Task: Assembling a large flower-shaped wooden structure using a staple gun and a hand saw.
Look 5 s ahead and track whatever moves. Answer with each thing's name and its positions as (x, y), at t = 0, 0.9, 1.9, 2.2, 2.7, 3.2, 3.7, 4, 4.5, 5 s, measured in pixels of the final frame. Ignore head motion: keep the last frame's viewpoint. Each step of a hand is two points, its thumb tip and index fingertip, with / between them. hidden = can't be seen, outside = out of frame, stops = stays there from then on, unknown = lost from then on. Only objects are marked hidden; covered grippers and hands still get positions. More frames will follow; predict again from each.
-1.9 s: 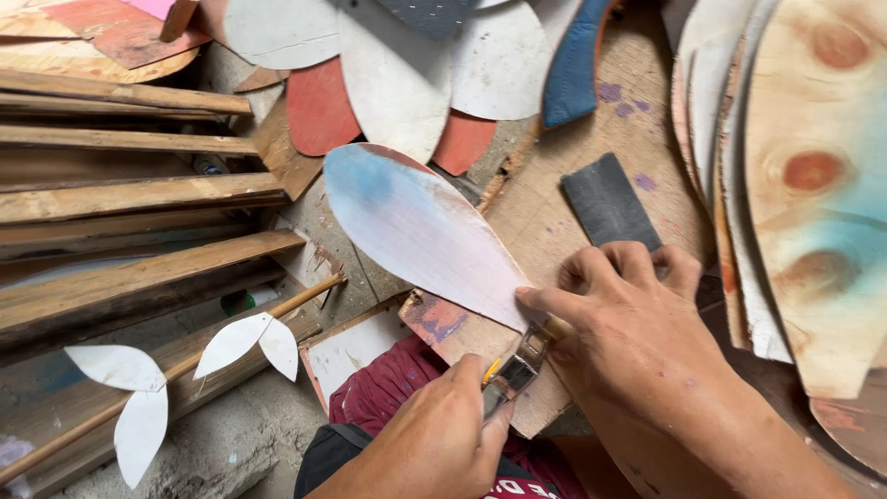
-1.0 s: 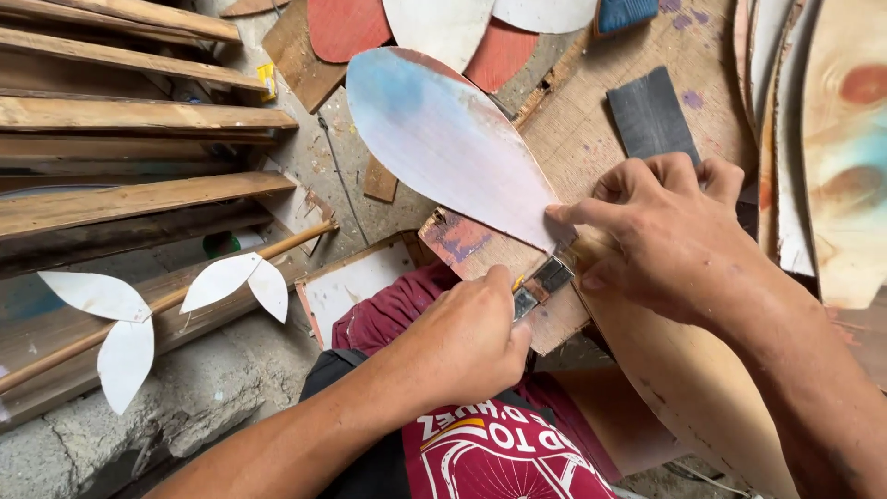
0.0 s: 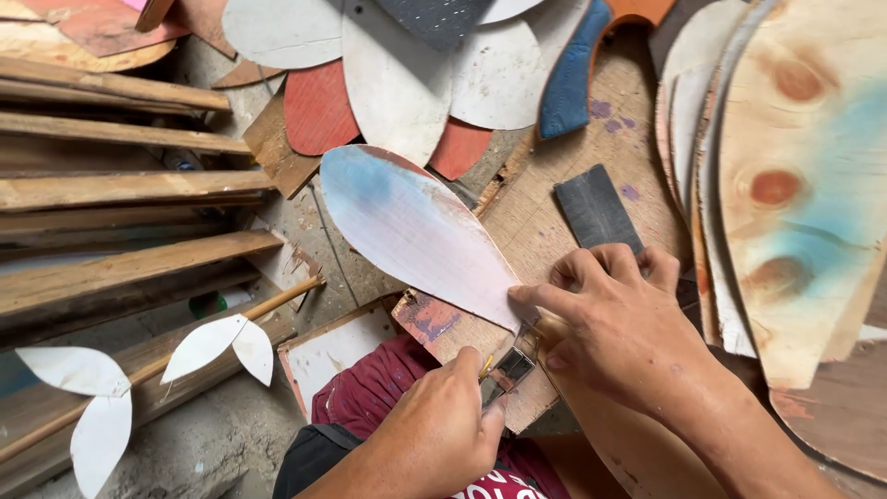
metal staple gun: (504, 376) (456, 368) (513, 377) (514, 371) (515, 370) (507, 365) (444, 382) (325, 352) (326, 339) (338, 329)
blue and white plywood petal: (413, 229) (418, 236) (411, 236) (410, 232) (414, 232) (408, 229) (416, 233) (411, 232) (431, 218) (453, 212)
plain tan plywood petal: (644, 446) (645, 452) (644, 451) (639, 447) (635, 447) (637, 463) (647, 463) (648, 466) (705, 472) (744, 488)
left hand: (497, 409)/(484, 395) (459, 410)/(460, 386) (507, 419)/(496, 409) (511, 409)/(499, 405) (506, 413)/(497, 403) (496, 397)/(482, 386) (448, 420)/(443, 405) (343, 378)/(335, 372) (338, 363)/(335, 356) (350, 355)/(348, 352)
right hand: (553, 365)/(518, 299) (556, 360)/(522, 297) (559, 369)/(517, 303) (554, 364)/(518, 304) (554, 367)/(517, 304) (553, 360)/(514, 299) (544, 351)/(515, 291) (549, 359)/(519, 288) (541, 339)/(561, 305) (555, 330)/(594, 303)

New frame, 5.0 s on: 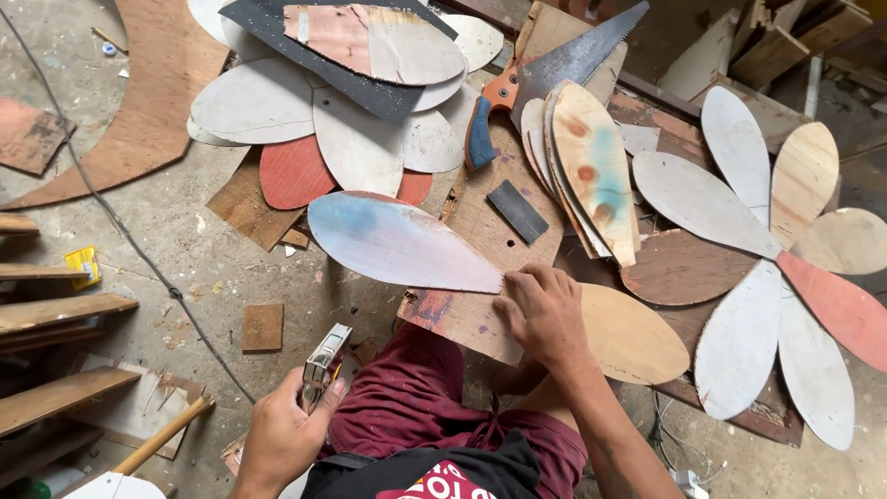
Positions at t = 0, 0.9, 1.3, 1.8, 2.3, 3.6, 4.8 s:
metal staple gun: (323, 365) (317, 353) (344, 385) (404, 439) (411, 447) stops
left hand: (337, 389)/(327, 395) (340, 376)/(333, 381) (344, 427)/(348, 394) (420, 486)/(413, 437) (362, 269)/(319, 249) (360, 266)/(342, 261) (403, 273)/(407, 277)

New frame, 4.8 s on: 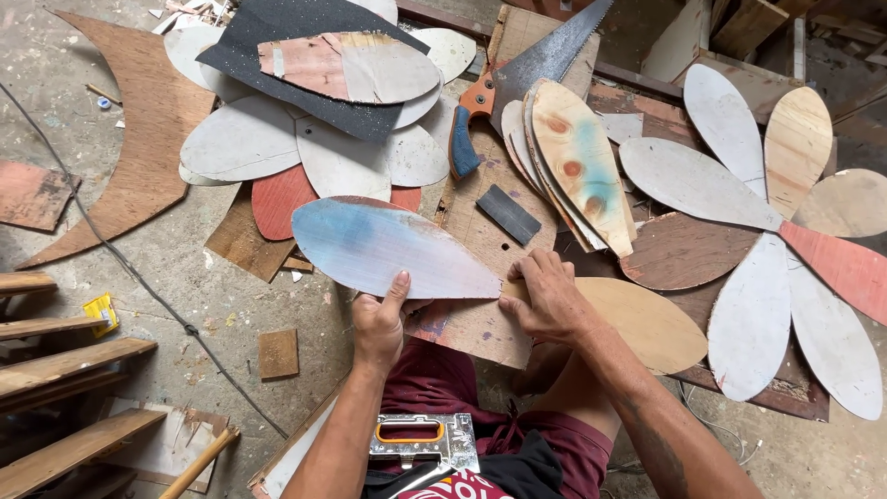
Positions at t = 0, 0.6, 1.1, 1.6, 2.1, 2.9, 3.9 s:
blue and white plywood petal: (388, 251) (388, 255) (400, 260) (442, 308) (379, 260) (400, 244) (468, 226)
plain tan plywood petal: (624, 322) (623, 325) (607, 377) (549, 429) (547, 454) (531, 466) (527, 429)
left hand: (400, 273)/(404, 277) (401, 281)/(407, 285) (406, 283)/(414, 293) (432, 345)/(435, 355) (462, 361)/(459, 378) (459, 345)/(460, 355) (501, 337)/(505, 342)
right hand: (501, 305)/(514, 281) (503, 305)/(514, 280) (517, 315)/(526, 319) (533, 397)/(528, 398) (506, 383)/(494, 377) (500, 384)/(497, 344) (531, 363)/(522, 355)

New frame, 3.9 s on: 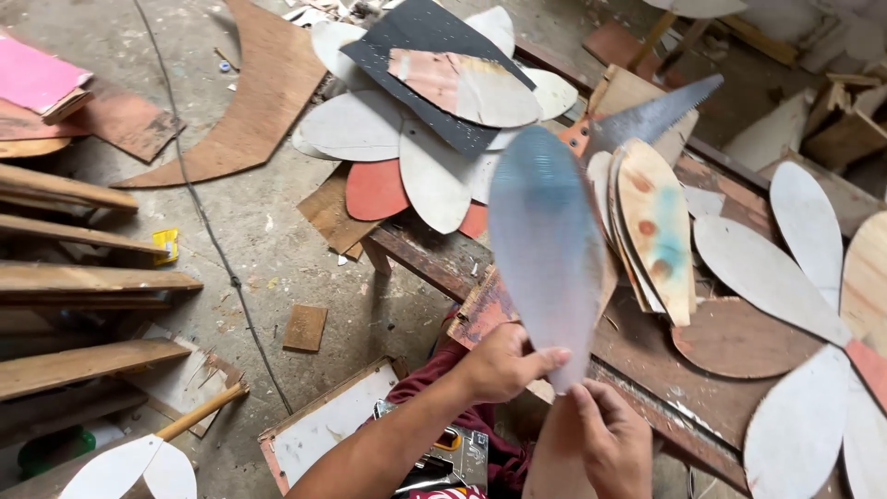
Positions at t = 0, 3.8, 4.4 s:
blue and white plywood petal: (546, 249) (629, 284) (617, 274)
plain tan plywood petal: (559, 460) (600, 437) (588, 433)
brown square wood board: (337, 215) (337, 215) (349, 248)
left hand: (559, 358)/(560, 365) (316, 149)/(306, 139) (306, 262)/(332, 239)
right hand: (577, 396)/(567, 387) (628, 411)/(622, 406) (616, 403)/(611, 393)

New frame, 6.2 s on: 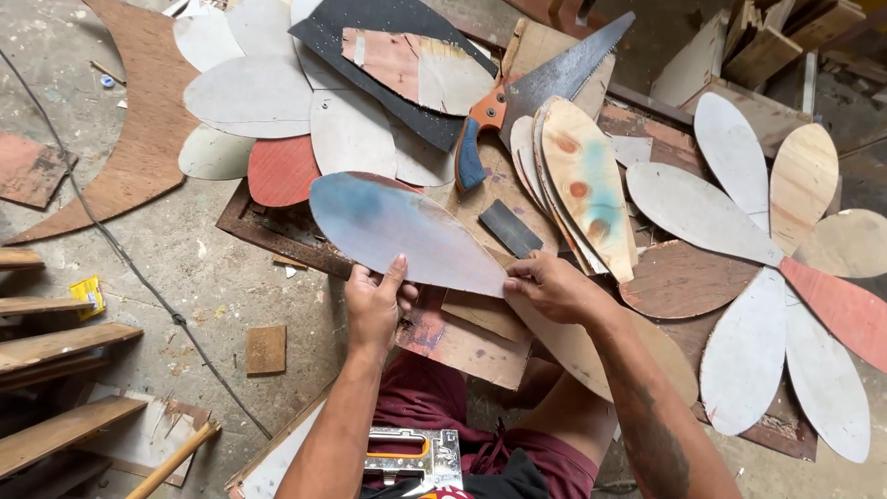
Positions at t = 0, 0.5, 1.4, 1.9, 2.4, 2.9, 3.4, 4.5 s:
metal staple gun: (410, 456) (410, 456) (410, 456) (406, 464) (396, 468) (414, 465) (425, 464) (425, 464)
plain tan plywood petal: (610, 353) (614, 352) (617, 366) (617, 388) (620, 378) (625, 371) (648, 375) (648, 375)
hand saw with orange and blue handle: (541, 87) (541, 87) (541, 87) (541, 87) (541, 87) (541, 87) (542, 86) (571, 164)
left hand: (401, 250)/(392, 264) (400, 255)/(389, 267) (412, 368)/(416, 353) outside/(420, 428) (444, 389)/(442, 357) (401, 495)/(415, 446) (489, 144)/(469, 142) (528, 275)/(522, 295)
right hand: (509, 283)/(504, 291) (510, 284)/(533, 266) (513, 316)/(507, 298) (518, 322)/(504, 299) (515, 316)/(505, 291) (515, 318)/(503, 289) (519, 323)/(504, 292) (517, 319)/(515, 318)

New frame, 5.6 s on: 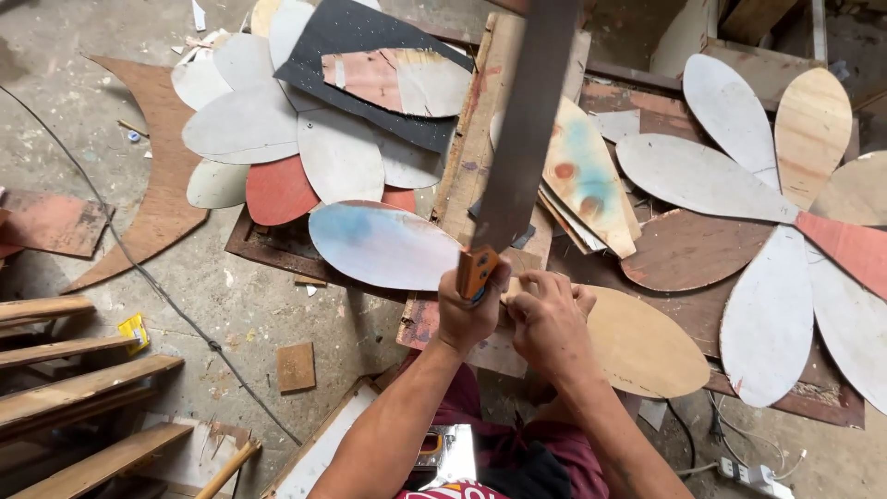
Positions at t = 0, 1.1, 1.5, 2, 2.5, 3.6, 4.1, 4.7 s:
plain tan plywood petal: (632, 342) (603, 337) (595, 332) (583, 336) (594, 335) (576, 337) (601, 330) (584, 335)
hand saw with orange and blue handle: (518, 152) (377, 142) (388, 144) (386, 150) (386, 149) (388, 149) (388, 148) (471, 58)
left hand: (505, 262)/(506, 281) (443, 233)/(462, 241) (450, 232)/(464, 241) (449, 233)/(461, 243) (449, 237)/(463, 245) (450, 235)/(462, 252) (452, 235)/(466, 255) (478, 147)/(467, 152)
right hand: (513, 310)/(517, 321) (505, 291)/(508, 296) (511, 297)/(508, 284) (511, 274)/(507, 263) (512, 290)/(509, 281) (505, 287)/(509, 279) (518, 288)/(516, 279) (505, 286)/(513, 285)

